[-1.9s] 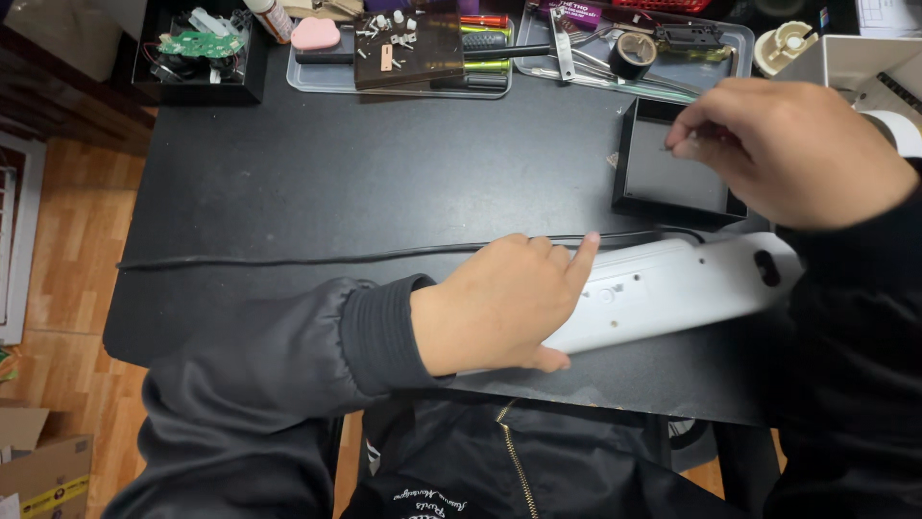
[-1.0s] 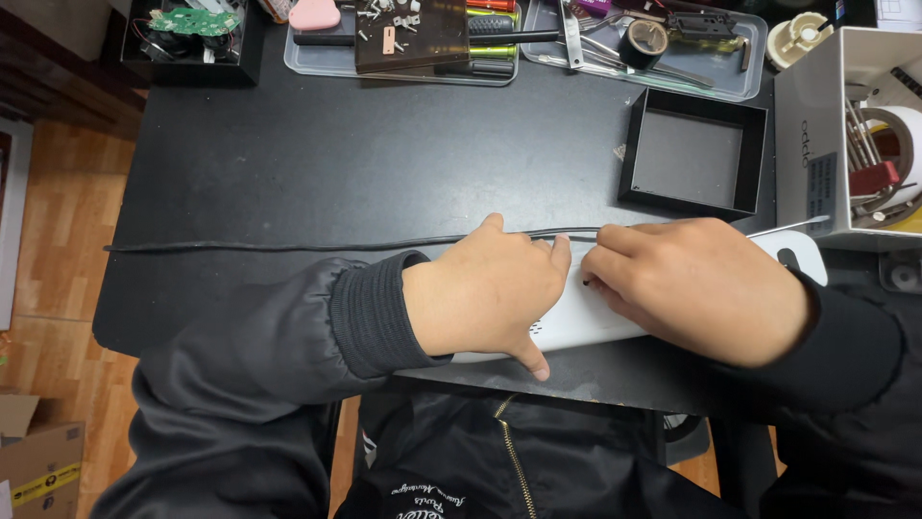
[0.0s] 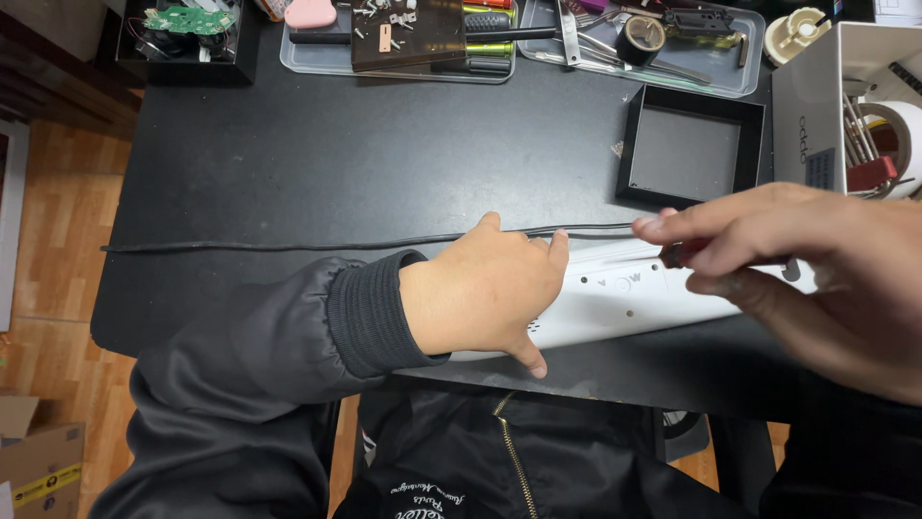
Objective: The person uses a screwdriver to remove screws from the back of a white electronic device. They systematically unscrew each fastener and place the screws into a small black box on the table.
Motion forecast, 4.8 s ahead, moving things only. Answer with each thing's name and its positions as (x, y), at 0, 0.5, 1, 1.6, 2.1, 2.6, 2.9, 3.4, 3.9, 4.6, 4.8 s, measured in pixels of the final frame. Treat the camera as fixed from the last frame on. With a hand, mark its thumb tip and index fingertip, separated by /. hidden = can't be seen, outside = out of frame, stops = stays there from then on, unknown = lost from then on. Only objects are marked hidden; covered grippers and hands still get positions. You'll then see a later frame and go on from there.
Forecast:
red-handled screwdriver: (689, 255) (662, 239) (661, 241) (666, 241) (663, 244) (659, 243) (664, 241) (659, 241) (654, 252) (619, 276) (637, 275)
right hand: (700, 272)/(684, 284) (635, 256)/(658, 234) (633, 256)/(654, 230) (641, 257)/(658, 229) (639, 263)/(663, 222) (634, 265)/(651, 225) (646, 271)/(674, 206) (635, 270)/(664, 206) (636, 284)/(637, 239) (639, 284)/(611, 257) (623, 285)/(617, 238)

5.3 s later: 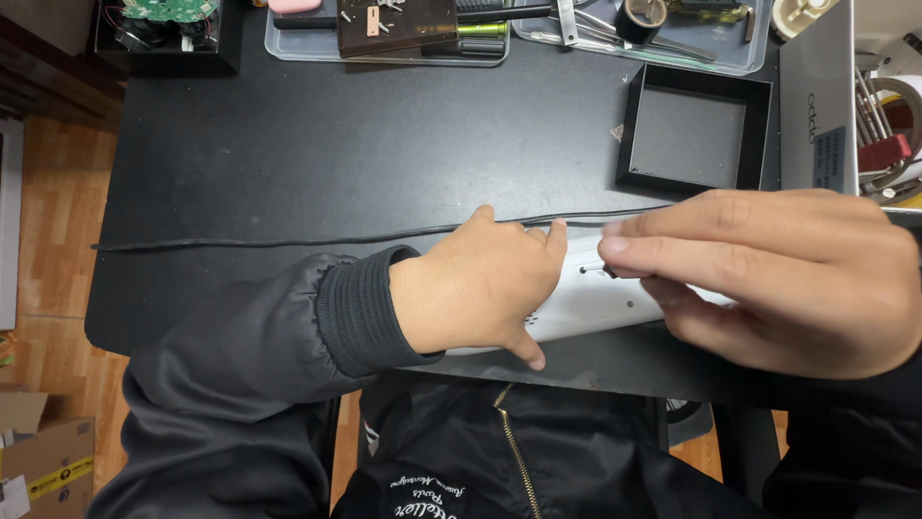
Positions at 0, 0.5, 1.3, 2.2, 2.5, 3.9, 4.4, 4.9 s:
red-handled screwdriver: (617, 271) (610, 276) (612, 285) hidden hidden hidden (624, 273) (660, 260)
right hand: (643, 262)/(610, 253) (659, 291)/(618, 261) (645, 324)/(627, 293) (654, 279)/(608, 276) (651, 276)/(600, 274) (636, 286)/(613, 266) (665, 295)/(630, 289) (665, 279)/(619, 228)

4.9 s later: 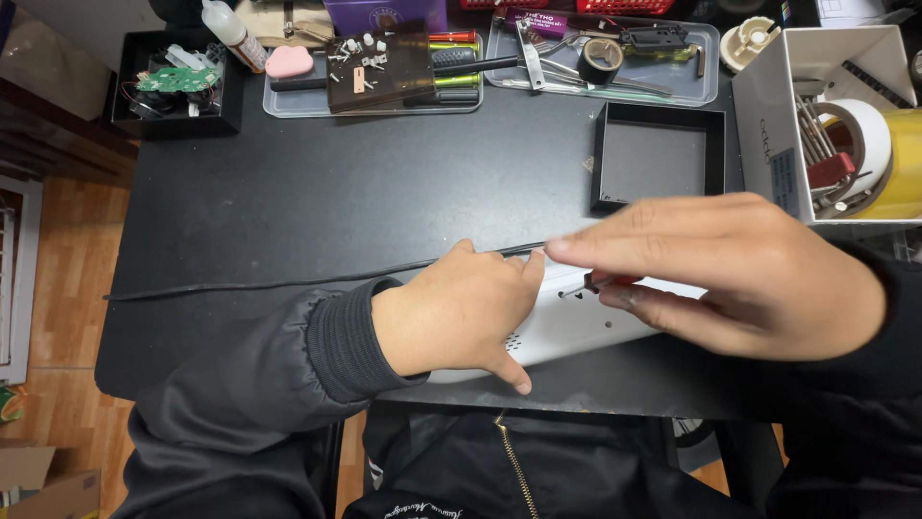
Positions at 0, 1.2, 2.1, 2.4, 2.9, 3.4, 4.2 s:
right hand: (612, 298)/(562, 255) (607, 307)/(565, 281) (573, 317)/(586, 273) (570, 307)/(588, 267) (727, 72)/(661, 69) (616, 199)/(613, 173) (629, 177)/(629, 171)

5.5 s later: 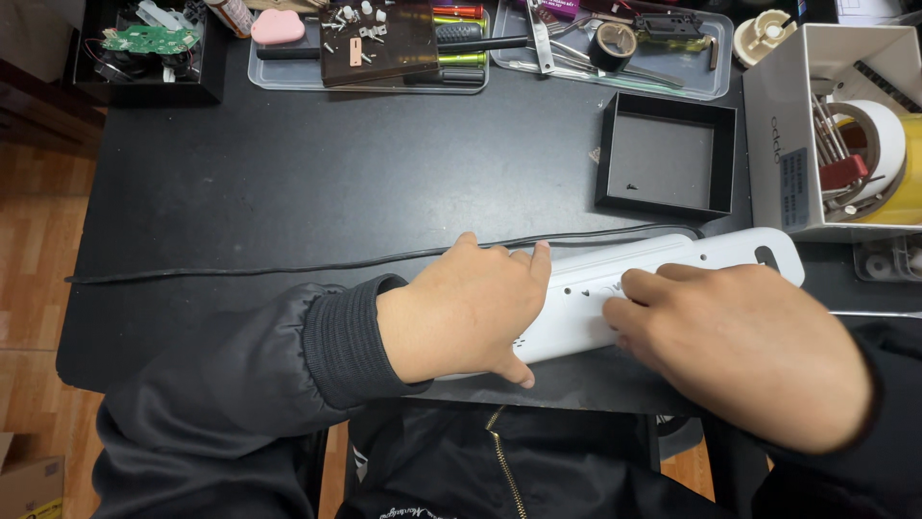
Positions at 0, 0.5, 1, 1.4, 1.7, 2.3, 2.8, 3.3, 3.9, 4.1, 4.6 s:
red-handled screwdriver: (853, 313) (761, 319) (655, 325) (659, 319) (661, 320) (662, 317) (662, 316) (662, 315) (677, 313) (674, 310) (663, 309)
small black screw: (662, 183) (662, 183) (631, 322) stops
right hand: (629, 332)/(657, 331) (734, 313)/(683, 303) (677, 318)/(666, 317) (649, 305)/(641, 302) (654, 298)/(643, 303) (660, 292)/(640, 300) (656, 299)/(641, 304) (646, 302)/(635, 298) (656, 318)/(650, 291) (654, 304)/(644, 289) (645, 291)/(641, 296)

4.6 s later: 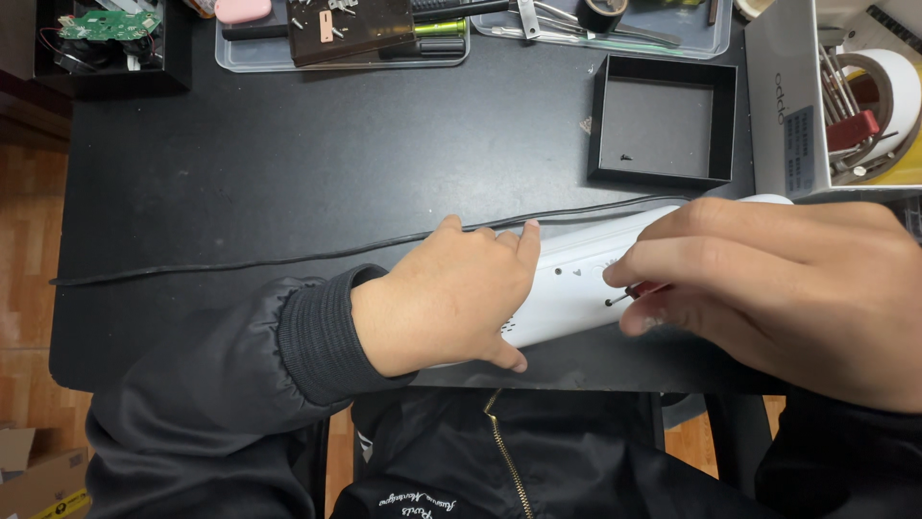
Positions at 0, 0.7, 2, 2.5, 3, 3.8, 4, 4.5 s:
red-handled screwdriver: (645, 290) (678, 299) hidden hidden (671, 311) (624, 319) (664, 315) (665, 323)
right hand: (626, 271)/(621, 277) (683, 330)/(660, 268) unknown

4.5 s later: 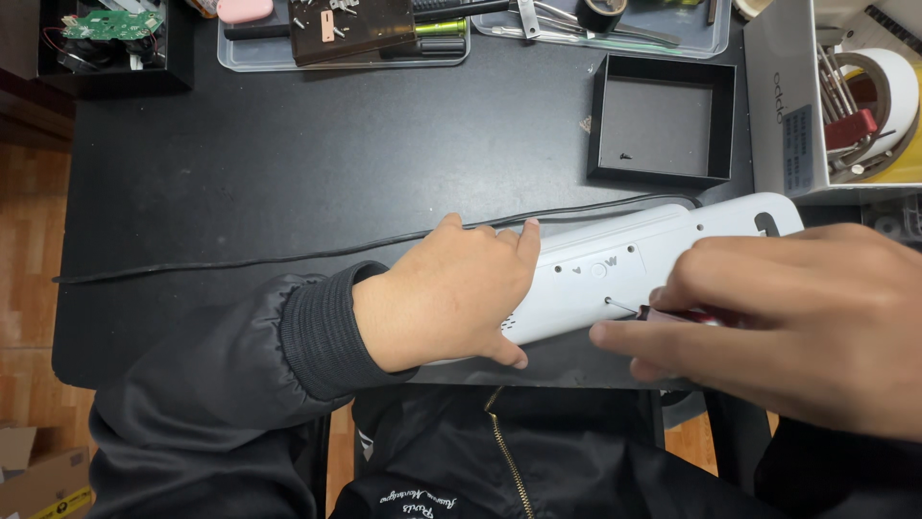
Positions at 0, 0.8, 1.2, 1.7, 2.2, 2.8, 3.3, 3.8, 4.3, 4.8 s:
red-handled screwdriver: (663, 316) (638, 307) (624, 302) (637, 301) (637, 303) (654, 301) (673, 311) (659, 269) (660, 297) (634, 299)
right hand: (615, 339)/(695, 366) (662, 302)/(617, 302) (650, 310)/(631, 308) (672, 320)/(652, 307) (660, 335)/(653, 310) (639, 342)/(648, 287) (646, 336)/(645, 302) (637, 309)/(617, 246) (651, 329)/(647, 284) (642, 342)/(591, 315)

